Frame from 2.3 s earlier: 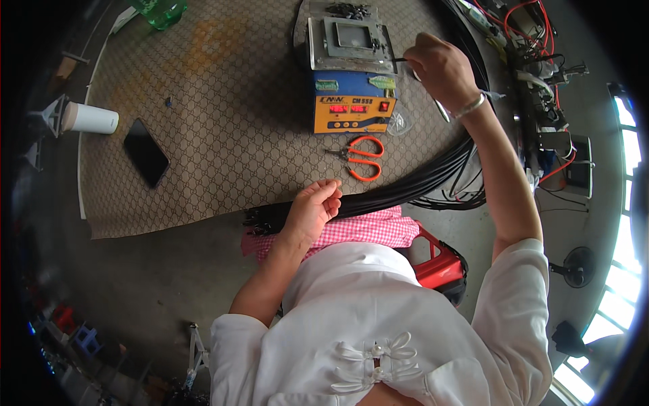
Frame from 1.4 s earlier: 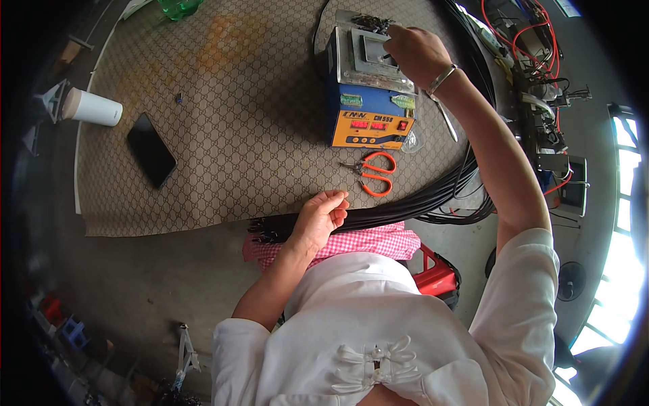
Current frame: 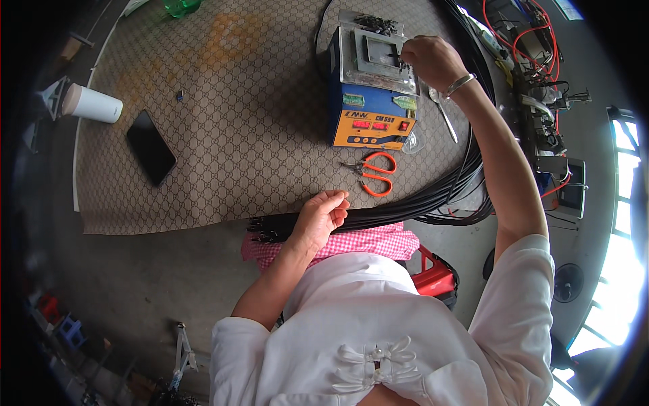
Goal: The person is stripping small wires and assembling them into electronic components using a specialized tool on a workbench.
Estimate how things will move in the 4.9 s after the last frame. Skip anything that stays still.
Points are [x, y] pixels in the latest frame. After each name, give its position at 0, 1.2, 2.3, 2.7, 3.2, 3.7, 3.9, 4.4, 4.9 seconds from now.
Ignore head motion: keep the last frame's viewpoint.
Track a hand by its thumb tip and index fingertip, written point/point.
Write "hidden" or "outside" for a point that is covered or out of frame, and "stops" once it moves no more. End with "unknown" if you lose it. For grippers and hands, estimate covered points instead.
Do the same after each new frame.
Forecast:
thin black cable: [402, 63] [411, 78] [398, 128] [403, 73] [393, 63] [394, 62] [404, 71] [426, 137] [429, 173]
right hand: [405, 49]/[408, 52] [422, 78]/[410, 83] [412, 129]/[402, 129] [414, 81]/[410, 80] [401, 67]/[402, 66] [401, 68]/[403, 67] [412, 78]/[409, 79] [440, 144]/[430, 142] [440, 175]/[432, 173]

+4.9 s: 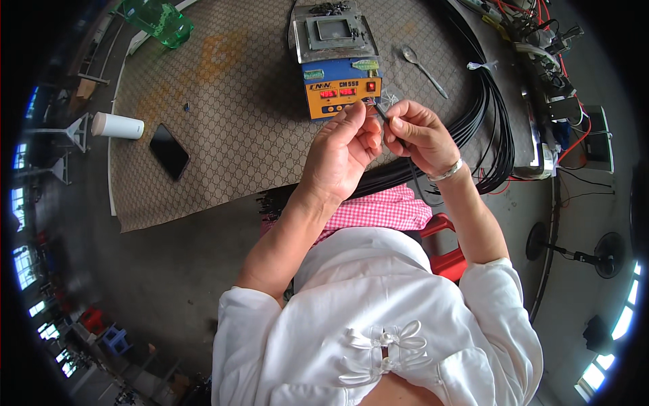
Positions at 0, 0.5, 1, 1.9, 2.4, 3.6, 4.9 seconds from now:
orange-handled scissors: [366, 142] [366, 142] [356, 140] [377, 169] [378, 169] [363, 145] [368, 134]
thin black cable: [382, 115] [376, 132] [336, 172] [331, 191] [332, 191] [337, 183] [405, 202]
left hand: [353, 102]/[371, 109] [364, 119]/[375, 118] [329, 140]/[338, 134] [333, 144]/[335, 139] [334, 146]/[336, 140] [337, 150]/[341, 145] [337, 149]/[348, 147]
right hand: [398, 116]/[391, 117] [387, 129]/[378, 130] [365, 143]/[356, 129] [363, 169]/[363, 157] [363, 168]/[364, 158] [366, 139]/[358, 126] [415, 209]/[418, 205]

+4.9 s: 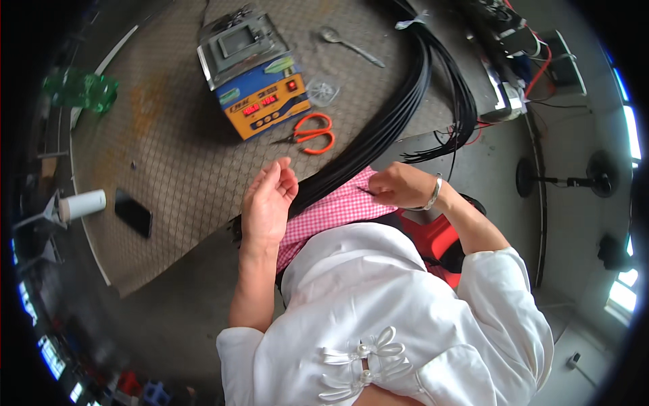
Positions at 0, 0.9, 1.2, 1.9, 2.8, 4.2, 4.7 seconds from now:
thin black cable: [366, 191] [419, 87] [434, 62] hidden hidden hidden hidden
thin black cable: hidden hidden hidden hidden hidden [320, 207] [320, 177]
left hand: [272, 165]/[285, 159] [335, 173]/[327, 151] [328, 185]/[323, 160] [359, 170]/[355, 138] [353, 153]/[358, 141] [309, 215]/[312, 216] [292, 186]/[296, 181]
right hand: [379, 195]/[381, 190] [420, 72]/[424, 83] [442, 54]/[446, 64] [454, 48]/[450, 52] [392, 191]/[392, 188] [332, 208]/[329, 200] [329, 182]/[331, 183]

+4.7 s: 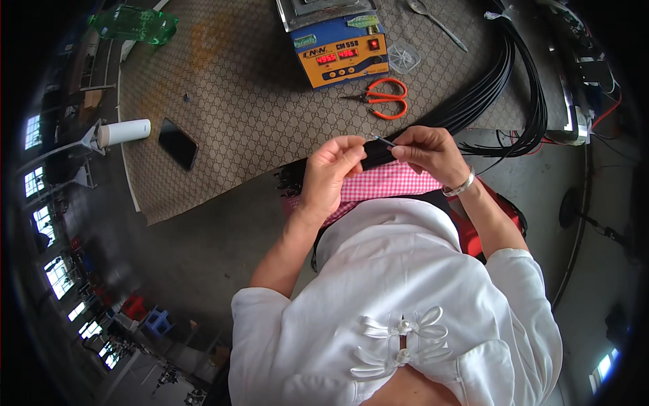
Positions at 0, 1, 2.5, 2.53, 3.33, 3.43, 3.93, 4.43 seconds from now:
thin black cable: [387, 143] [384, 159] [371, 150] [371, 149] [368, 146] stops
left hand: [357, 145]/[361, 141] [368, 155]/[376, 152] [357, 148]/[356, 142] [356, 147]/[356, 141] [340, 137]/[354, 143] stops
right hand: [396, 150]/[397, 152] [398, 159]/[391, 171] [381, 158]/[385, 159] [380, 157]/[384, 158] [378, 156]/[382, 156] [377, 156]/[381, 156] [371, 157]/[379, 155] [369, 155]/[377, 155]

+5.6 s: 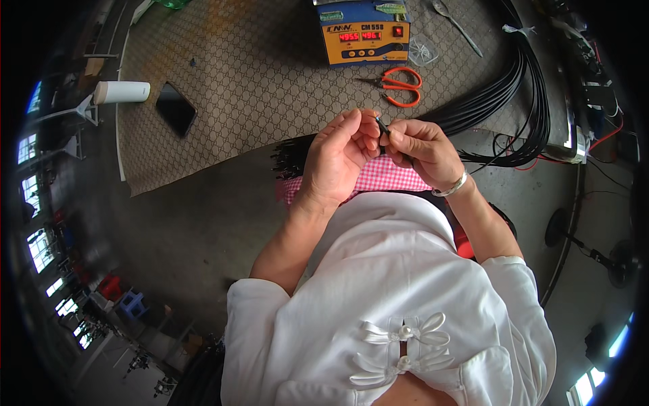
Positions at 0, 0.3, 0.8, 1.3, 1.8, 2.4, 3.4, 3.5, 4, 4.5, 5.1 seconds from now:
thin black cable: [383, 128] [385, 128] [385, 129] [385, 131] [384, 128] [384, 127] [439, 56] [438, 55] [439, 54] [448, 52] [437, 54]
left hand: [348, 110]/[370, 115] [356, 110]/[374, 117] [355, 111]/[370, 123] [355, 114]/[371, 123] [352, 112]/[372, 123] [353, 116]/[372, 124] [343, 124]/[348, 120] [343, 124]/[348, 121] [348, 125]/[354, 121] stops
right hand: [396, 132]/[388, 140] [401, 130]/[393, 144] [400, 131]/[394, 144] [401, 133]/[394, 145] [400, 132]/[391, 145] [400, 128]/[391, 141] [449, 56]/[449, 56] [448, 55]/[447, 56] [446, 56]/[448, 55] [452, 52]/[454, 53] [444, 51]/[446, 53]

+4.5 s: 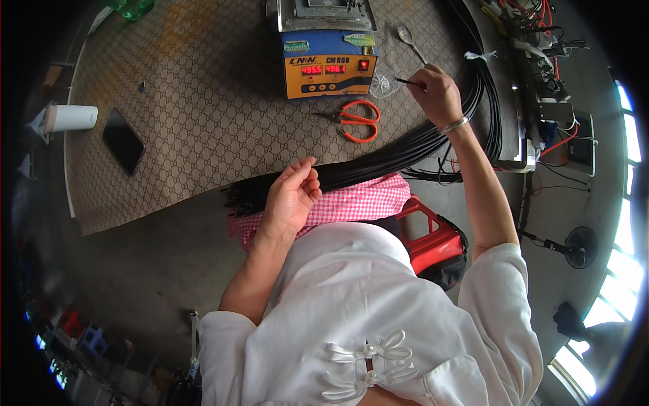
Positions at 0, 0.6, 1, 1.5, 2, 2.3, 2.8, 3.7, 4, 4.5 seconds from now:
thin black cable: [408, 82] [396, 83] [410, 82] [398, 98] [378, 129] [373, 128] [372, 92] [348, 2] [344, 4] [342, 6]
left hand: [305, 165]/[311, 160] [306, 165]/[312, 161] [311, 165]/[318, 161] [316, 138]/[324, 134] [339, 111]/[360, 120] [339, 114]/[356, 124] [321, 116]/[335, 114] [304, 157]/[312, 154] stops
right hand: [412, 82]/[414, 83] [404, 80]/[405, 82] [417, 87]/[417, 81] [403, 110]/[402, 100] [391, 132]/[380, 131] [388, 134]/[376, 131] [392, 95]/[382, 93] outside/[357, 1] outside/[355, 2] [352, 1]/[354, 3]

